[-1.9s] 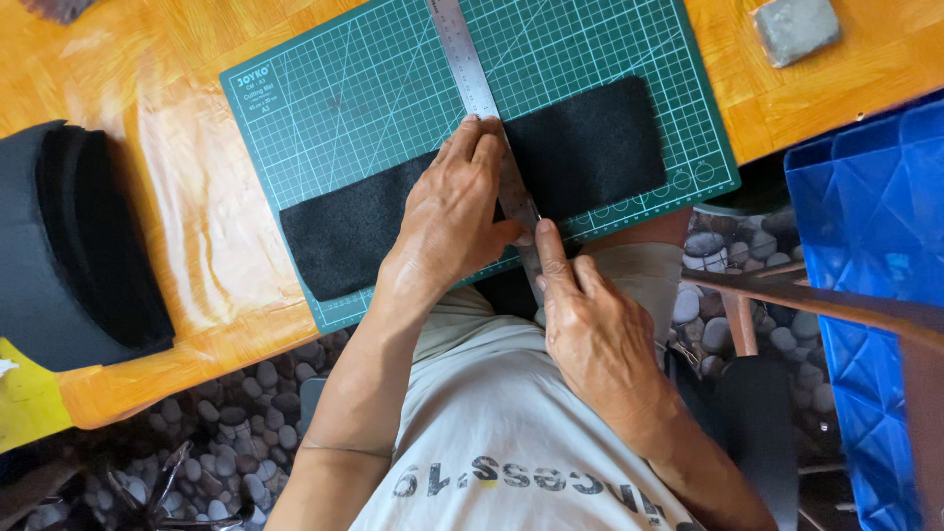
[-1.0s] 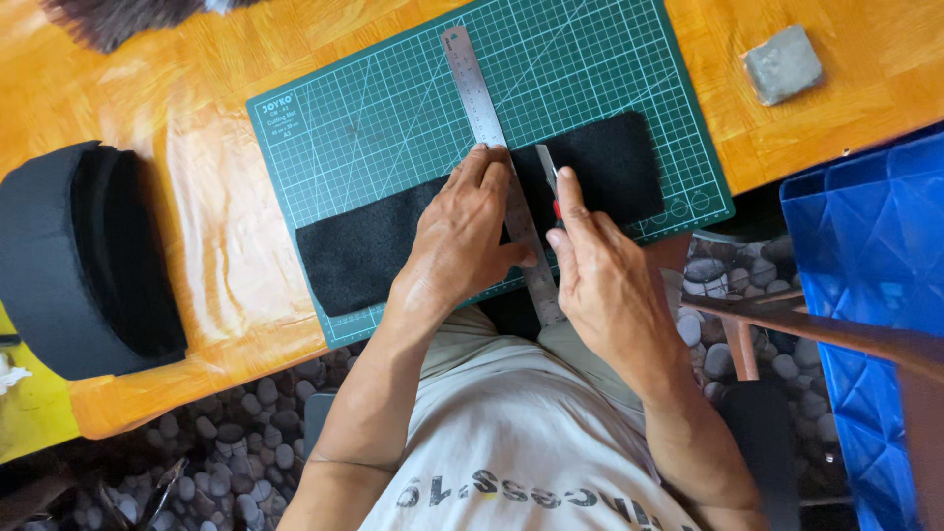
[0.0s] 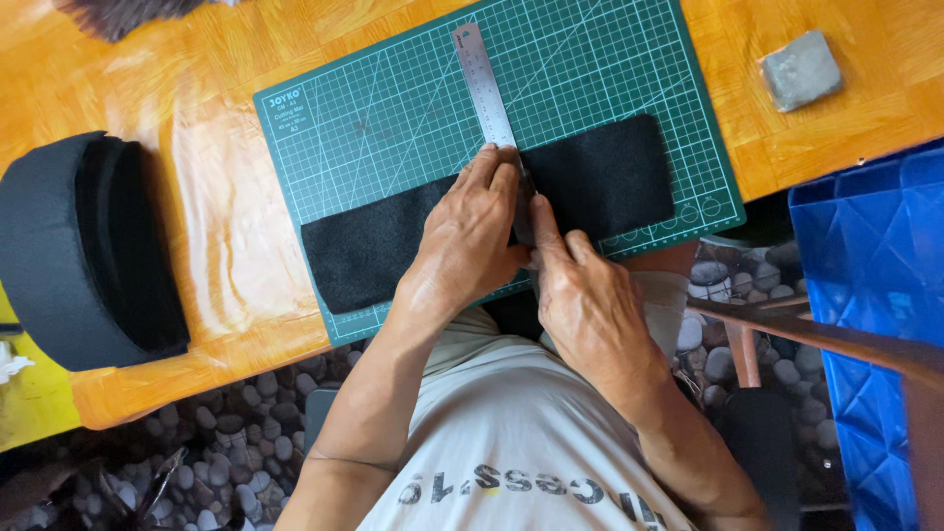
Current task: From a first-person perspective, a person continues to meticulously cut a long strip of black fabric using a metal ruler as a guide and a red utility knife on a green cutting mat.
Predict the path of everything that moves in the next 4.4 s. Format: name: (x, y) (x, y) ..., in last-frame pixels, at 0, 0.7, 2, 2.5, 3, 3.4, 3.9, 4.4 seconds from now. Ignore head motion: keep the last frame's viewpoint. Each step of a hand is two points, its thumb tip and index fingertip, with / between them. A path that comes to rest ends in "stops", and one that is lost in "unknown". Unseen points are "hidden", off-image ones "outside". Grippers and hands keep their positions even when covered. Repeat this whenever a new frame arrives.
red utility knife: (531, 195) (572, 282) (525, 167) (556, 257) (585, 258) (547, 190) (528, 166) (543, 220)
right hand: (541, 261)/(534, 197) (578, 348)/(573, 283) (540, 237)/(523, 167) (564, 326)/(556, 260) (581, 308)/(589, 236) (545, 229)/(554, 159) (535, 229)/(527, 165) (547, 281)/(541, 218)

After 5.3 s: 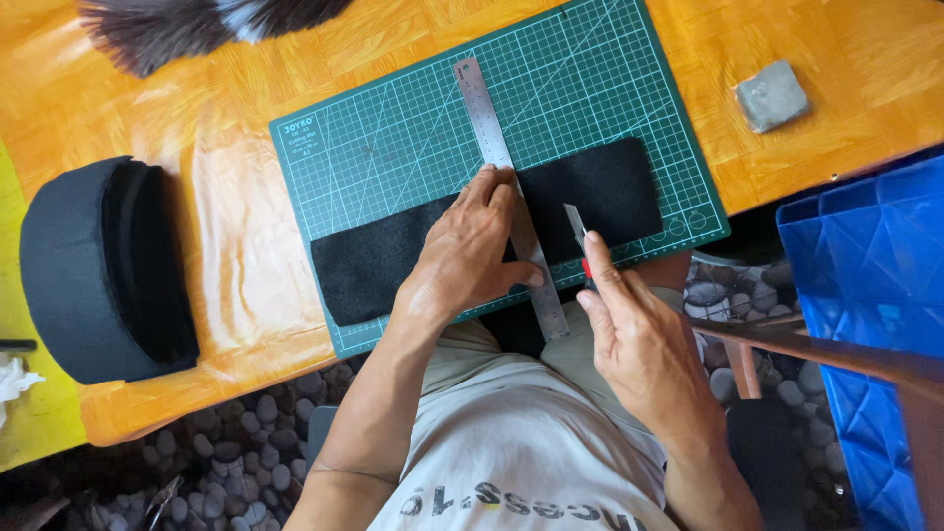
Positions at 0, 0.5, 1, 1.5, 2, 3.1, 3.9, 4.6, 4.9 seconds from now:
red utility knife: (584, 258) (527, 190) (521, 188) (543, 252) (565, 293) (527, 191) (547, 262) (562, 209) (532, 188)
right hand: (582, 298)/(589, 233) (533, 246)/(531, 186) (538, 254)/(522, 193) (552, 315)/(544, 253) (573, 357)/(568, 293) (534, 250)/(530, 190) (557, 327)/(547, 266) (557, 245)/(565, 181) (533, 233)/(535, 175)

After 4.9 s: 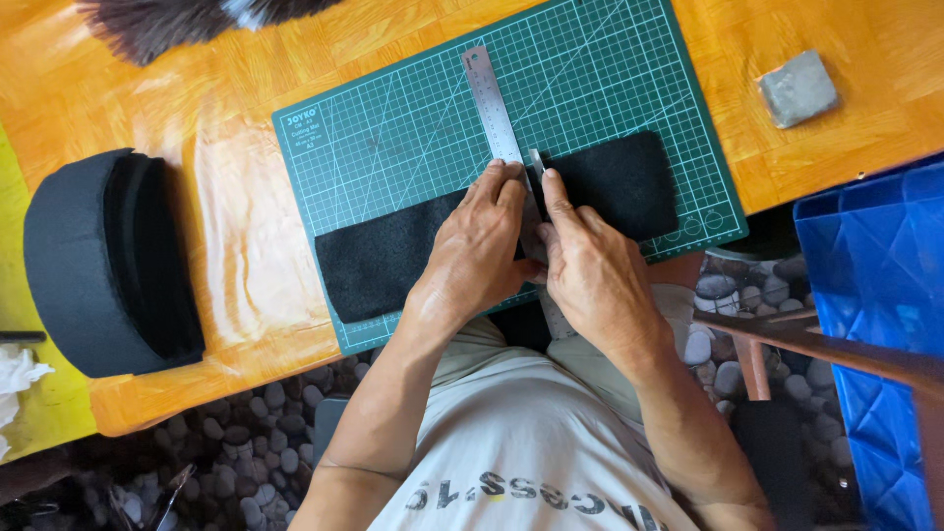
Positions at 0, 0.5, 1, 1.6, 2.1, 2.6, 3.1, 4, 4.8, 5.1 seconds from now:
red utility knife: (541, 184) (533, 190) (563, 273) (608, 202) (599, 193) (533, 181) (535, 181) (557, 176) (532, 187) (537, 206)
right hand: (541, 231)/(545, 171) (549, 256)/(537, 195) (577, 340)/(566, 274) (601, 237)/(620, 174) (593, 236)/(619, 163) (545, 247)/(536, 181) (550, 251)/(541, 177) (558, 236)/(563, 171) (557, 264)/(542, 192) (561, 283)/(548, 215)

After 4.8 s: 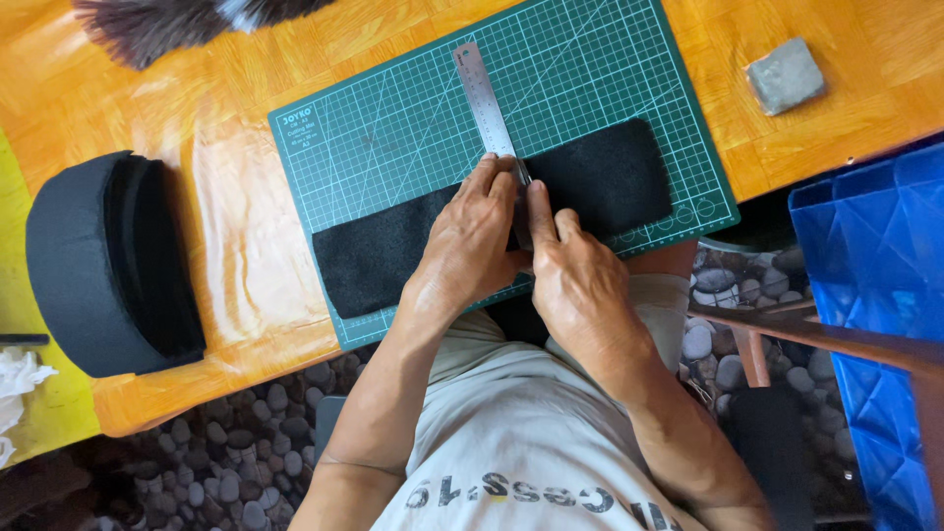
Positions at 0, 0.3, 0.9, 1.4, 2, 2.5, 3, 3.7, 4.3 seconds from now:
red utility knife: (527, 180) (529, 204) (605, 174) (549, 16) (296, 187) stops
metal ruler: (509, 181) (509, 186) (516, 189) (509, 188) (502, 185) (470, 120) (474, 154) stops
long black fabric strip: (419, 245) (419, 245) (419, 245) (411, 250) (434, 246) (387, 227) (339, 216) (335, 219) (313, 231)
small black fabric offcut: hidden hidden (590, 179) (574, 83) (563, 79) stops
feather duster: (214, 18) (214, 18) (214, 18) (214, 18) (214, 18) (214, 18) (286, 60) (381, 115) (431, 2)
left hand: (525, 268)/(515, 191) (526, 266)/(515, 190) (541, 282)/(515, 194) (540, 276)/(519, 179) (430, 309)/(387, 233) (392, 296)/(322, 262) (375, 299)/(298, 269) (369, 294)/(308, 290) (309, 263)/(285, 252)
right hand: (553, 257)/(537, 186) (557, 276)/(543, 209) (592, 210)/(606, 147) (584, 87)/(584, 19) (524, 327)/(551, 241) (522, 180)/(521, 117) unknown

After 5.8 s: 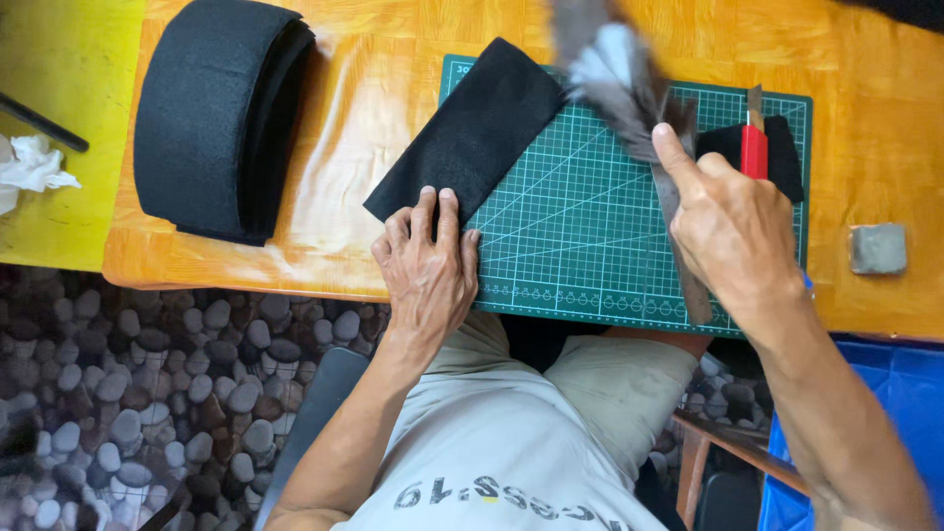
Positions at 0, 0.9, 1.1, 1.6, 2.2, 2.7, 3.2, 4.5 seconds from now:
long black fabric strip: (466, 142) (471, 96) (465, 130) (467, 142) (491, 143) (469, 126) (480, 123) (440, 113)
feather duster: (619, 77) (693, 48) (512, 129) (547, 126) (655, 55) (629, 48) (534, 159) (587, 175)
left hand: (473, 228)/(449, 196) (425, 163)/(426, 151) (415, 180)/(399, 173) (421, 186)/(407, 163) (490, 185)/(470, 149) (485, 210)/(478, 177) (483, 212)/(461, 188) (377, 175)/(390, 133)
right hand: (693, 204)/(640, 140) (738, 161)/(738, 102) (691, 218)/(625, 180) (666, 202)/(622, 154) (729, 186)/(727, 126) (687, 192)/(639, 138) (666, 217)/(614, 170) (656, 317)/(617, 259)

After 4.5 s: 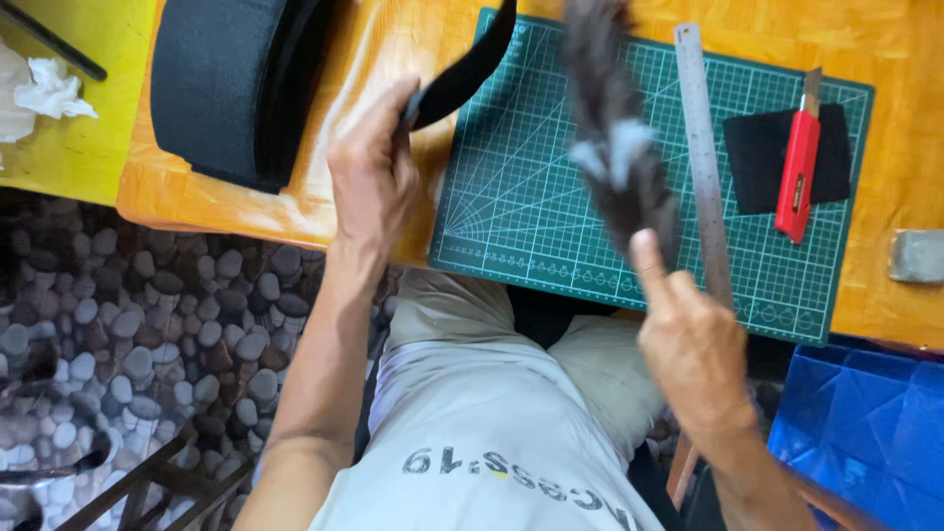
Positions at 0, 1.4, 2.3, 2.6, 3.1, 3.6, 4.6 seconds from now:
long black fabric strip: (469, 74) (484, 103) (491, 117) (492, 109) (496, 113) stops
feather duster: (617, 155) (524, 140) (726, 55) (847, 45) outside (866, 66) outside
left hand: (397, 135)/(415, 90) (413, 173)/(396, 158) (423, 174)/(397, 144) (437, 176)/(404, 133) (445, 178)/(411, 136) stops
right hand: (671, 310)/(637, 246) (661, 216)/(610, 170) (806, 168)/(787, 109) (890, 196)/(881, 120) outside (941, 202)/(939, 133) outside

